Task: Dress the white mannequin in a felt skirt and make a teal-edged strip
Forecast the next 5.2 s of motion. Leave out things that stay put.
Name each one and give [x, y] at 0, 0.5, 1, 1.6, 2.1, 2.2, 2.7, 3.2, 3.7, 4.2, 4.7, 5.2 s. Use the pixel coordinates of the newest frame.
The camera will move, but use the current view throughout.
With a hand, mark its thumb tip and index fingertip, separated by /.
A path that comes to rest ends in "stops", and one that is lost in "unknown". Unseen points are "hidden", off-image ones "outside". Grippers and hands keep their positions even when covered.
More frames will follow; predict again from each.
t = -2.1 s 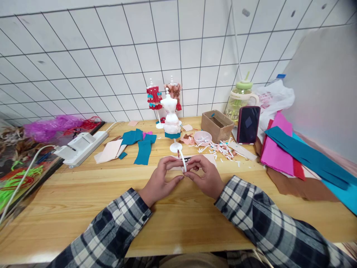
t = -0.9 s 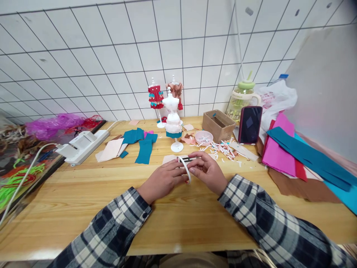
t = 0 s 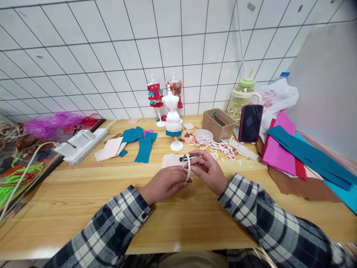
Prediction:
thin white tape roll: [188, 168] [186, 164] [188, 163] [187, 167] [187, 165] [187, 166] [186, 162] [186, 162] [186, 161] [176, 162] [175, 163] [175, 159]
left hand: [187, 183]/[193, 184] [186, 183]/[191, 178] [185, 180]/[190, 175] [178, 176]/[186, 183] [177, 175]/[179, 184] [177, 175]/[182, 184] [184, 176]/[190, 174] [182, 174]/[190, 171] [184, 176]/[190, 168] [184, 175]/[186, 173] [183, 174]/[185, 172] [178, 170]/[183, 166]
right hand: [192, 167]/[190, 155] [187, 172]/[186, 162] [191, 167]/[188, 159] [189, 166]/[189, 155] [192, 163]/[192, 153] [192, 162]/[192, 152] [193, 164]/[196, 146] [192, 169]/[190, 152] [189, 169]/[187, 155] [188, 168]/[186, 163] [186, 171]/[191, 168] [192, 162]/[191, 162]

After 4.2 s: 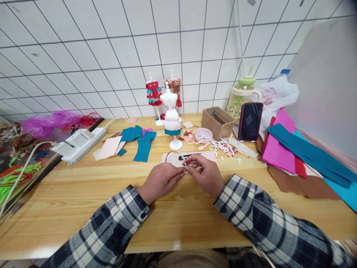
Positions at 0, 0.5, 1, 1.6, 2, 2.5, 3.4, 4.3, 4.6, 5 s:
thin white tape roll: [175, 161] [174, 162] [174, 158] [169, 158] [166, 156] [154, 148] [129, 157] stops
strip of white tape: hidden hidden hidden [187, 156] [188, 166] [190, 167] [181, 164] [176, 166] [167, 166] [162, 168]
left hand: [183, 174]/[185, 172] [182, 173]/[184, 171] [177, 169]/[182, 165] [169, 162]/[171, 160] [165, 156]/[166, 160] [150, 149]/[152, 152] [170, 162]/[169, 163] [161, 164]/[164, 163] [156, 166]/[159, 165] [159, 169]/[161, 167]
right hand: [187, 167]/[185, 162] [185, 170]/[190, 167] [191, 161]/[190, 161] [196, 155]/[197, 156] [191, 166]/[191, 168] [193, 168]/[193, 172] [194, 161]/[194, 159] [190, 167]/[189, 170] [175, 166]/[176, 169] [162, 168]/[166, 172]

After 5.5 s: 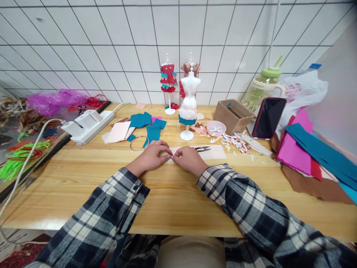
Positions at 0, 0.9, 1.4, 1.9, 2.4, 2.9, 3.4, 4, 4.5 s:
thin white tape roll: [138, 143] [138, 143] [138, 143] [138, 143] [138, 143] [138, 143] [138, 143] [138, 143] [151, 141]
strip of white tape: [171, 157] [172, 159] [175, 159] [177, 159] [183, 159] [185, 159] [184, 160] [185, 163] [187, 158]
left hand: [171, 156]/[172, 156] [171, 159]/[171, 157] [169, 159]/[169, 156] [174, 155]/[171, 152] [178, 157]/[179, 143] [178, 157]/[179, 142] [174, 153]/[172, 138] [181, 158]/[181, 143] [159, 141]/[154, 126]
right hand: [172, 157]/[175, 162] [174, 158]/[175, 162] [183, 157]/[184, 156] [183, 157]/[184, 157] [188, 156]/[188, 155] [192, 158]/[196, 153] [195, 157]/[188, 155] [199, 165]/[189, 162] [207, 159]/[201, 153]

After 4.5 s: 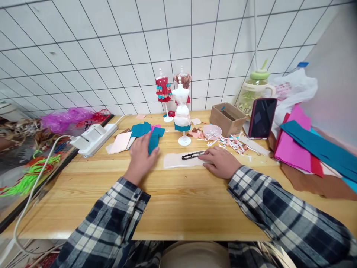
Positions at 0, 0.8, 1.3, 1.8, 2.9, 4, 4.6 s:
thin white tape roll: [152, 149] [173, 144] [193, 150] [192, 151] [192, 153] [181, 147] [148, 138]
strip of white tape: hidden hidden hidden hidden hidden [193, 159] [206, 150]
left hand: [157, 148]/[152, 134] [172, 154]/[171, 154] [196, 164]/[201, 159] [192, 164]/[200, 160] [192, 165]/[199, 163] [181, 152]/[181, 153] [156, 142]/[152, 139]
right hand: [205, 163]/[199, 157] [199, 161]/[196, 147] [200, 158]/[201, 151] [199, 160]/[198, 150] [198, 163]/[209, 162] [203, 156]/[202, 157] [210, 152]/[209, 138]

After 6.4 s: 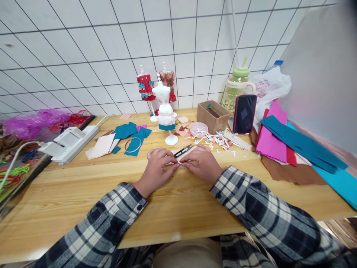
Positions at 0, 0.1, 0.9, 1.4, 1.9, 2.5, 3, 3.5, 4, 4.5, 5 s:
strip of white tape: [181, 162] [181, 162] [180, 161] [183, 161] [187, 160] [187, 161] [188, 161] [184, 160] [167, 162] stops
left hand: [179, 164]/[177, 164] [178, 163]/[177, 161] [176, 168]/[179, 166] [179, 169]/[183, 165] [179, 170]/[182, 165] [179, 170]/[182, 165] [179, 169]/[182, 164] [179, 169]/[184, 164] [178, 169]/[184, 164] [141, 150]/[143, 147] [134, 151]/[132, 152]
right hand: [182, 163]/[180, 163] [183, 161]/[183, 161] [186, 158]/[184, 156] [186, 159]/[185, 157] [192, 157]/[192, 153] [195, 158]/[195, 154] [198, 158]/[198, 151] [189, 174]/[184, 159] [201, 164]/[196, 158] [183, 164]/[180, 160] [184, 165]/[182, 160]

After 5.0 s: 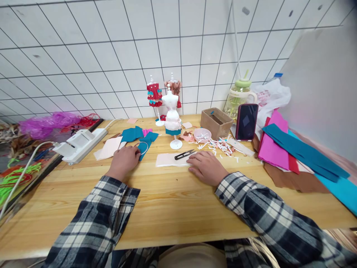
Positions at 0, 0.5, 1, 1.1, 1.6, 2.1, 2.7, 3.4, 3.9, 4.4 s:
thin white tape roll: [141, 148] [156, 141] [184, 154] [184, 155] [182, 156] [175, 154] [169, 167] [146, 154] stops
left hand: [140, 153]/[138, 154] [156, 150]/[156, 152] [180, 171]/[189, 168] [179, 171]/[188, 168] [179, 171]/[187, 167] [178, 164]/[178, 164] [174, 163]/[174, 171] [173, 160]/[176, 154] [179, 168]/[180, 171] [183, 169]/[183, 162]
right hand: [189, 169]/[187, 164] [189, 162]/[186, 150] [189, 165]/[190, 155] [189, 165]/[191, 157] [190, 164]/[192, 157] [196, 159]/[195, 160] [191, 167]/[190, 171] [194, 163]/[194, 166] [191, 168]/[187, 158] [198, 161]/[196, 159]

